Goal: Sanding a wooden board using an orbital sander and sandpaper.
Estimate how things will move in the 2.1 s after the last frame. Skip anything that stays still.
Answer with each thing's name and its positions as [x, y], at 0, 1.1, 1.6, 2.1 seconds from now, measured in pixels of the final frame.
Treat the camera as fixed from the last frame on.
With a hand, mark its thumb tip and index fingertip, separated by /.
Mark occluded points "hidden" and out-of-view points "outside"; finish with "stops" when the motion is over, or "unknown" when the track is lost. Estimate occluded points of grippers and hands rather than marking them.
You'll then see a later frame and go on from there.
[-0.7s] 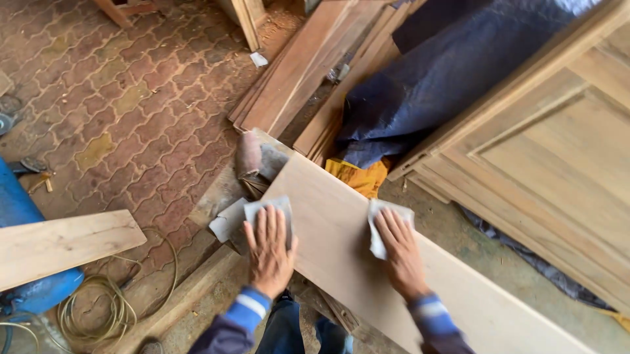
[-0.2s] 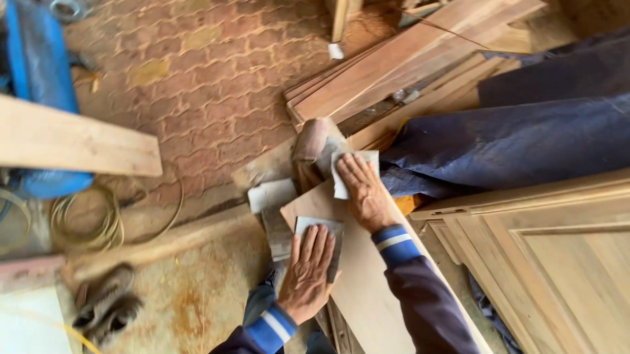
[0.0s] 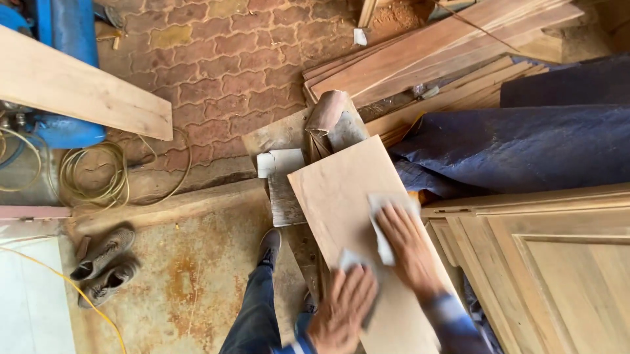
whitish sandpaper piece: [392, 224] [286, 194] [303, 236] [342, 295]
right hand: [400, 254]/[382, 217] [291, 205]/[268, 182] [305, 250]/[282, 227] [353, 303]/[329, 289]

